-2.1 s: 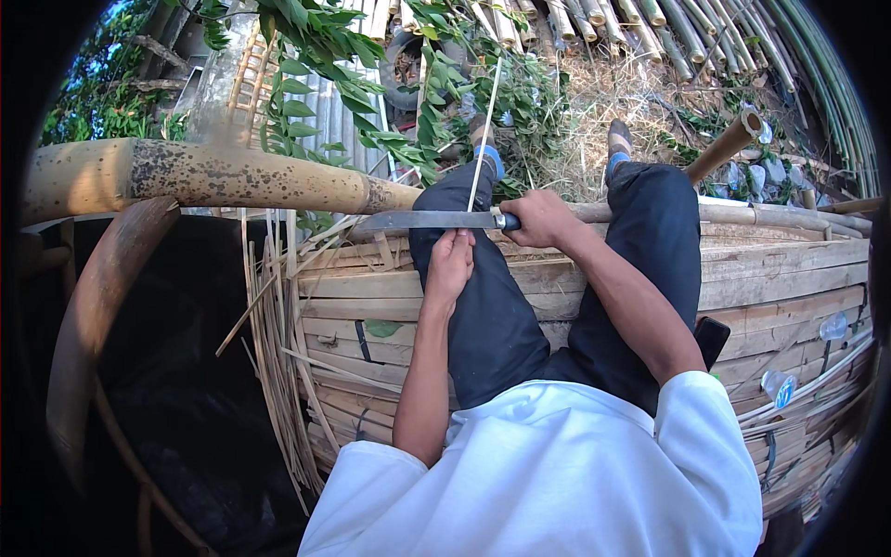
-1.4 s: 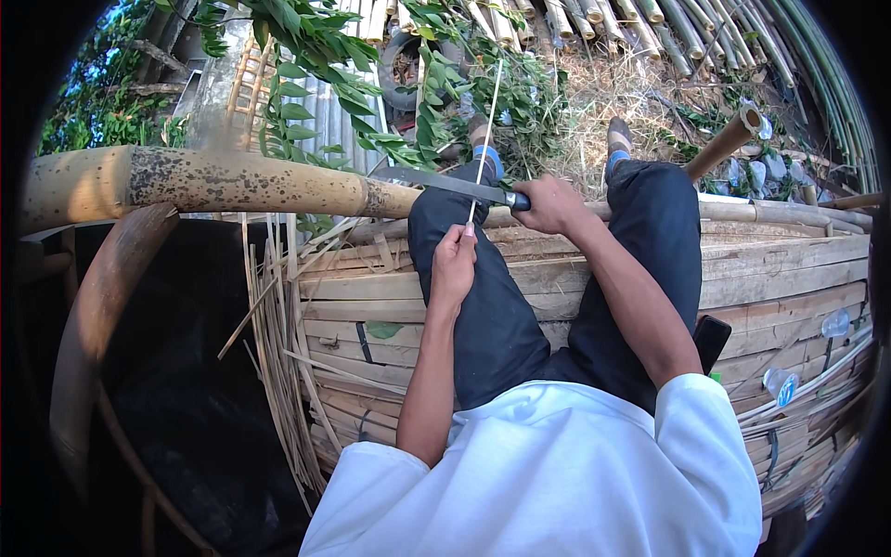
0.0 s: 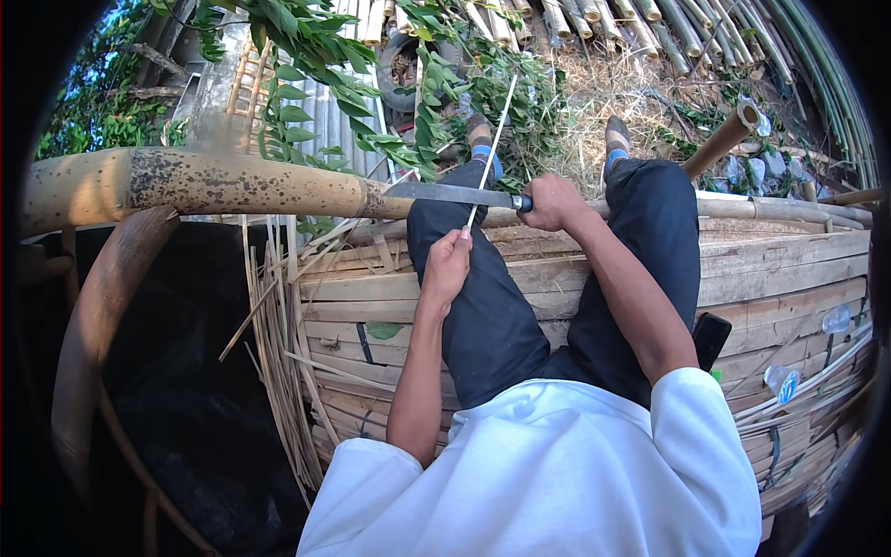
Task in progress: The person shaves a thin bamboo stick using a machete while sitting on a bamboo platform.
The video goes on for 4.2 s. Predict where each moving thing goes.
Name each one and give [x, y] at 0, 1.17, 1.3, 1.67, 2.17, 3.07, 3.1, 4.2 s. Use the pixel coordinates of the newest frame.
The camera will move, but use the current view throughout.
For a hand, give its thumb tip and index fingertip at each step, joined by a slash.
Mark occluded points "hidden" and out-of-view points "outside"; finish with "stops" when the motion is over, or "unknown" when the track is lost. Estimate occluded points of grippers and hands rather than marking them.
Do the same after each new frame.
machete with black handle: [461, 195] [461, 193] [461, 193] [462, 192] [473, 160] [463, 197] stops
right hand: [528, 210]/[533, 208] [527, 207]/[536, 205] [527, 207]/[536, 205] [531, 206]/[537, 204] [536, 189]/[549, 193] [530, 207]/[536, 205] stops

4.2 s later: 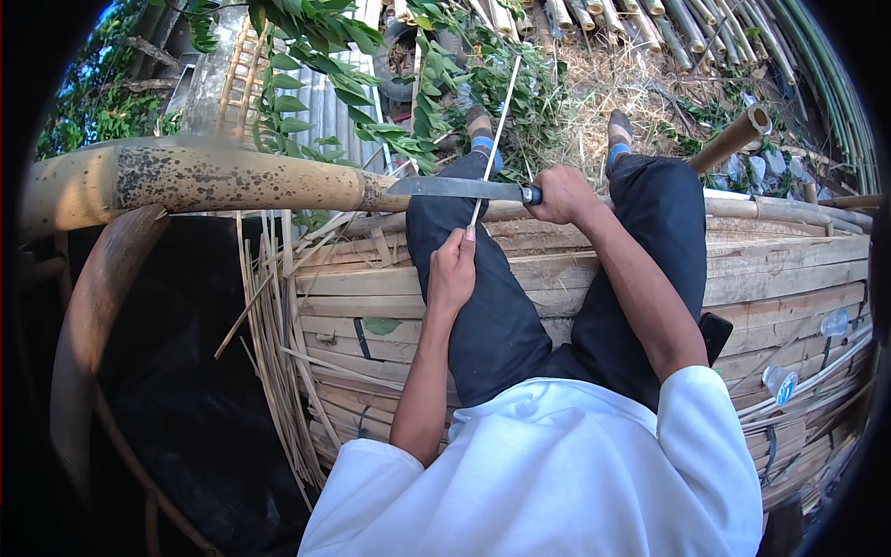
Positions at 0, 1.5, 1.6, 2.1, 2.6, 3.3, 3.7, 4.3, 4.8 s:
thin bamboo stick: [496, 145] [498, 144] [492, 144] [495, 143] [493, 146] [504, 135] [514, 139] [439, 126] [483, 133]
machete with black handle: [466, 188] [456, 200] [477, 155] [489, 138] [503, 119] [595, 108] [547, 107] [538, 152] [476, 200]
left hand: [468, 227]/[467, 249] [472, 230]/[471, 244] [471, 230]/[471, 244] [474, 230]/[472, 243] [470, 232]/[469, 247] [474, 231]/[478, 247] [488, 221]/[486, 233] [452, 205]/[463, 220] [476, 212]/[479, 219]
right hand: [533, 198]/[545, 197] [527, 205]/[536, 202] [539, 184]/[551, 185] [543, 175]/[558, 178] [548, 165]/[561, 167] [573, 139]/[581, 156] [557, 151]/[562, 167] [553, 183]/[568, 197] [537, 208]/[544, 198]

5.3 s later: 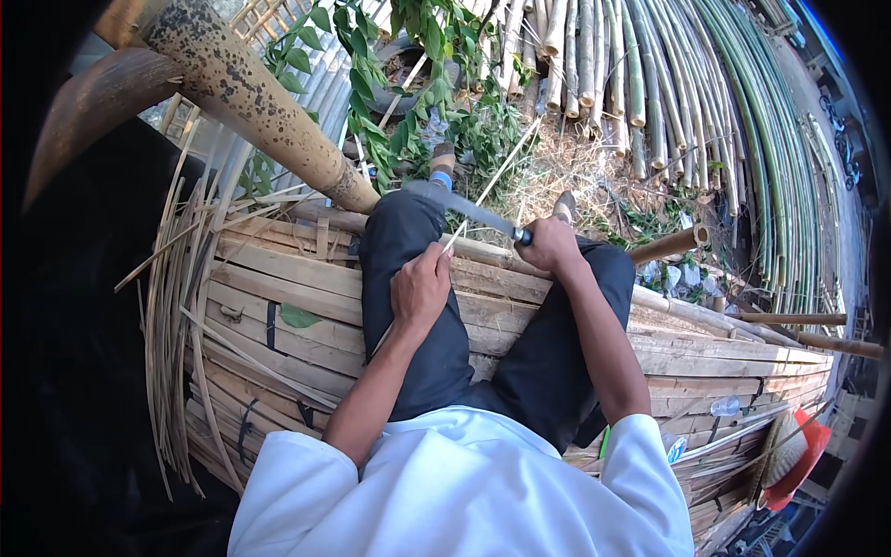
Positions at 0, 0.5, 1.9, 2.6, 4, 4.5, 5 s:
machete with black handle: [469, 209] [477, 207] [424, 234] [455, 203] [441, 209] [413, 232] [431, 228]
right hand: [524, 235]/[535, 238] [537, 224]/[548, 230] [482, 259]/[485, 254] [492, 242]/[500, 243] [488, 242]/[497, 245] [475, 255]/[482, 253] [489, 248]/[494, 246]

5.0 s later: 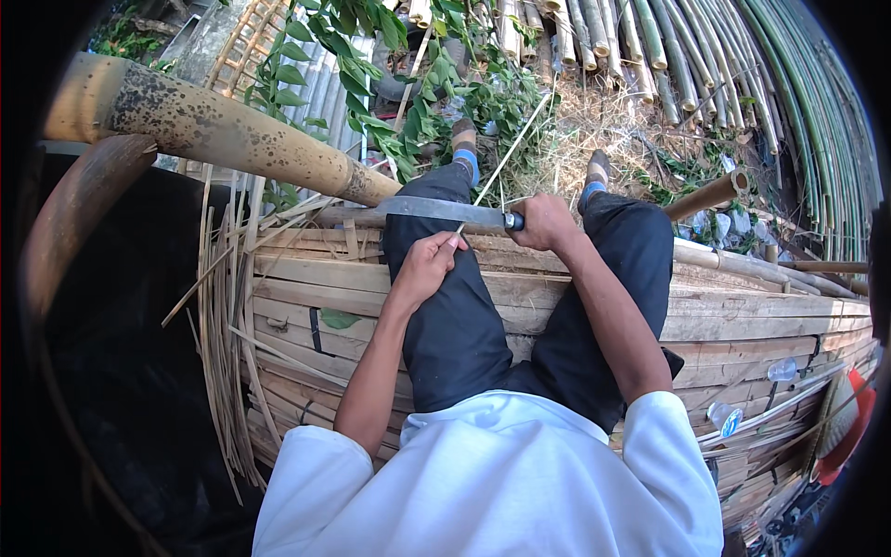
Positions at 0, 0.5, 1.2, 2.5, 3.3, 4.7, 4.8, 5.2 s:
thin bamboo stick: [503, 163] [509, 168] [498, 163] [504, 168] [517, 174] [497, 156] stops
machete with black handle: [452, 212] [442, 205] [449, 200] [469, 176] [575, 128] [500, 142] [467, 167] [457, 189]
right hand: [516, 222]/[521, 219] [507, 227]/[515, 225] [508, 228]/[517, 226] [523, 209]/[536, 210] [567, 167]/[573, 179] [530, 199]/[539, 203] [518, 208]/[526, 209] [521, 204]/[531, 205]

